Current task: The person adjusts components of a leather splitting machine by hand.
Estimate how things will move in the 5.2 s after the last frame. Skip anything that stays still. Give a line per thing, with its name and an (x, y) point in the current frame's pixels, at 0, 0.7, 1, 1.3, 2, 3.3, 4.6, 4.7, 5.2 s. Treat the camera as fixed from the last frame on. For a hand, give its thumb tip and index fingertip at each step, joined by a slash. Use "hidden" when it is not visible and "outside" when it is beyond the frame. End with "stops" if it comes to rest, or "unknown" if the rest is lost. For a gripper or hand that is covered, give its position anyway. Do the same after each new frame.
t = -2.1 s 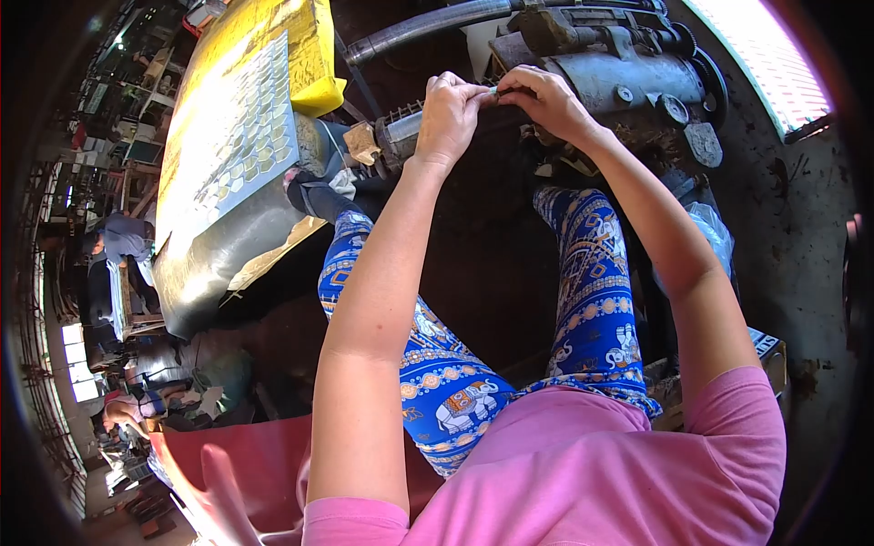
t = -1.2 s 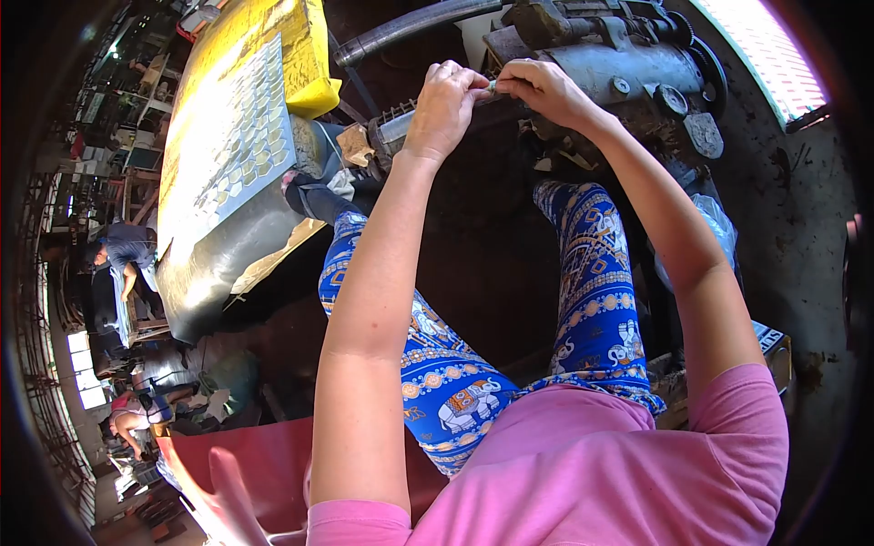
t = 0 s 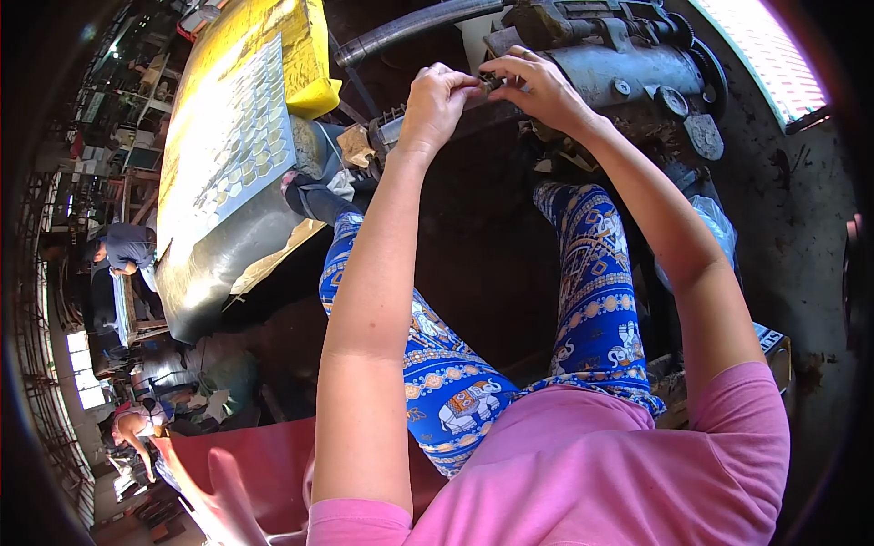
small metal machine part: (489, 82) (479, 77) (474, 80) (476, 81) (471, 80) (474, 76) (476, 86) (477, 85) (468, 71)
left hand: (471, 89)/(473, 78) (465, 86)/(467, 75) (464, 83)/(467, 75) (466, 84)/(469, 76) (457, 78)/(461, 64) (463, 86)/(464, 77) (463, 87)/(462, 80) (463, 87)/(462, 81) (465, 78)/(458, 71)
right hand: (495, 86)/(493, 77) (485, 79)/(480, 72) (482, 77)/(479, 73) (482, 78)/(481, 74) (485, 73)/(480, 68) (476, 83)/(470, 67) (479, 87)/(478, 74) (479, 88)/(478, 75) (468, 67)/(476, 65)

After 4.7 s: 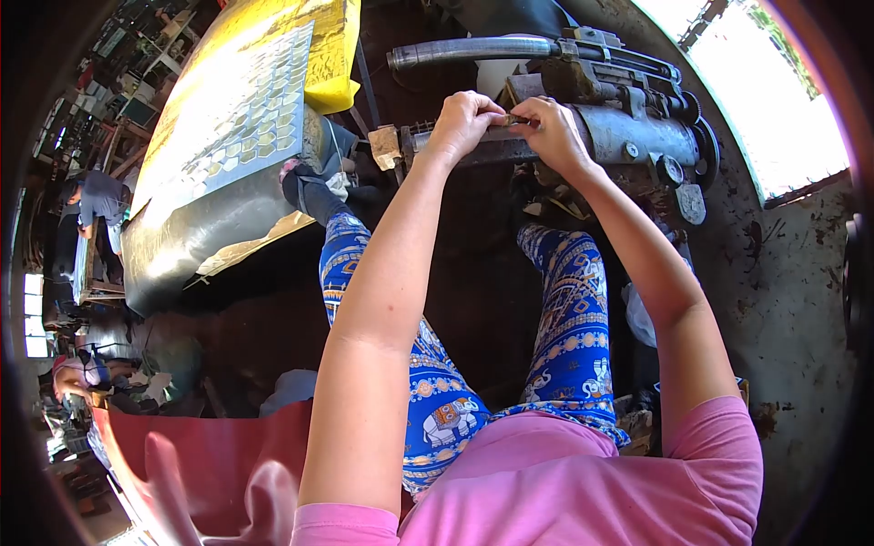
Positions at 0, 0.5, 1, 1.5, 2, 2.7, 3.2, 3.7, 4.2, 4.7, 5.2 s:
small metal machine part: (513, 120) (509, 106) (506, 119) (504, 107) (485, 128) (509, 120) (511, 122) (513, 117) (509, 122) (519, 119) (540, 117)
left hand: (501, 119)/(500, 114) (506, 111)/(500, 104) (497, 120)/(497, 112) (496, 95)/(496, 86) (475, 137)/(464, 129) (489, 124)/(488, 117) (495, 124)/(507, 111) (490, 126)/(514, 115) (495, 137)/(493, 114) (496, 131)/(495, 119) (493, 133)/(497, 122)
right hand: (516, 123)/(517, 112) (510, 102)/(515, 102) (515, 125)/(513, 120) (515, 110)/(520, 107) (502, 126)/(505, 126) (516, 119)/(518, 115) (512, 128)/(517, 116) (517, 118)/(528, 122) (517, 114)/(522, 120) (532, 110)/(529, 114) (551, 119)/(546, 106)

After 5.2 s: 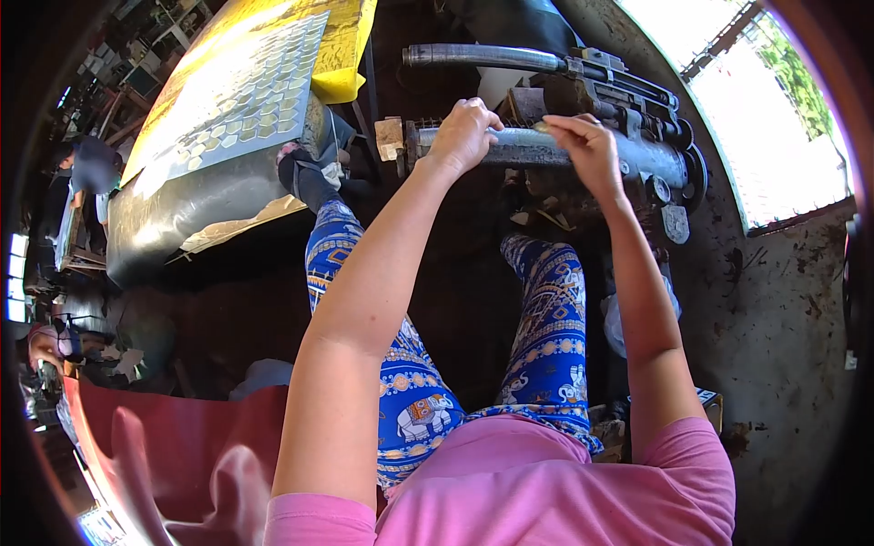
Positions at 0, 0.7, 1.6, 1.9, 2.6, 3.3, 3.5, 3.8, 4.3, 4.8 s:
left hand: (494, 137)/(499, 126) (519, 138)/(522, 130) (523, 139)/(525, 128) (527, 131)/(530, 121) (522, 143)/(524, 136) (520, 130)/(526, 121) (520, 132)/(530, 120) stops
right hand: (551, 129)/(548, 117) (536, 147)/(538, 143) (536, 140)/(534, 131) (543, 133)/(543, 121) (537, 145)/(536, 141) (538, 134)/(536, 128) (533, 129)/(534, 124) (538, 133)/(538, 120) (535, 129)/(534, 124) (543, 135)/(541, 132)

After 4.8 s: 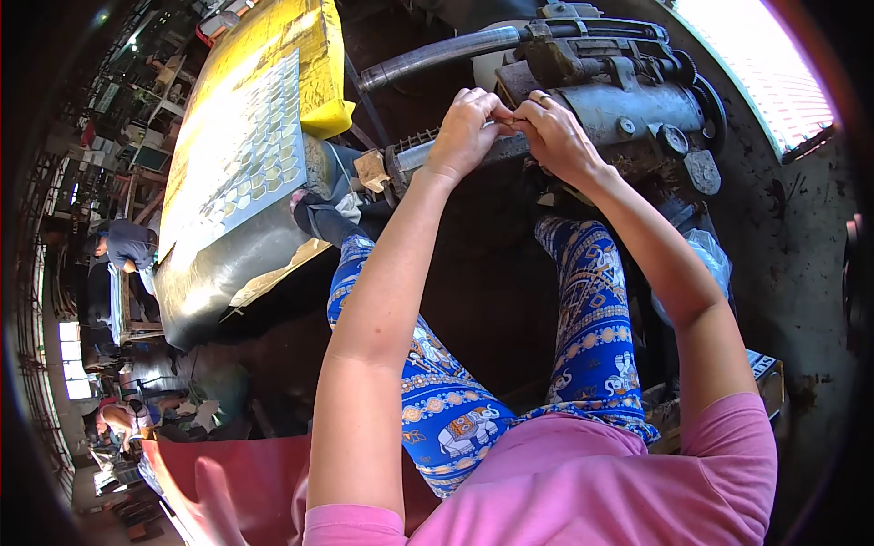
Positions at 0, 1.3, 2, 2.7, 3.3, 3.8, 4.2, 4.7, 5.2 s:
left hand: (504, 126)/(504, 114) (507, 131)/(501, 121) (508, 133)/(507, 119) (503, 129)/(507, 113) (498, 109)/(500, 100) (499, 107)/(499, 98) (503, 116)/(504, 103) (496, 123)/(504, 104) (477, 111)/(482, 100)
right hand: (521, 120)/(519, 118) (521, 125)/(516, 109) (528, 125)/(523, 116) (523, 123)/(517, 119) (514, 113)/(509, 110) (508, 116)/(510, 105) (507, 110)/(508, 101) (508, 117)/(512, 111) (506, 102)/(503, 94)

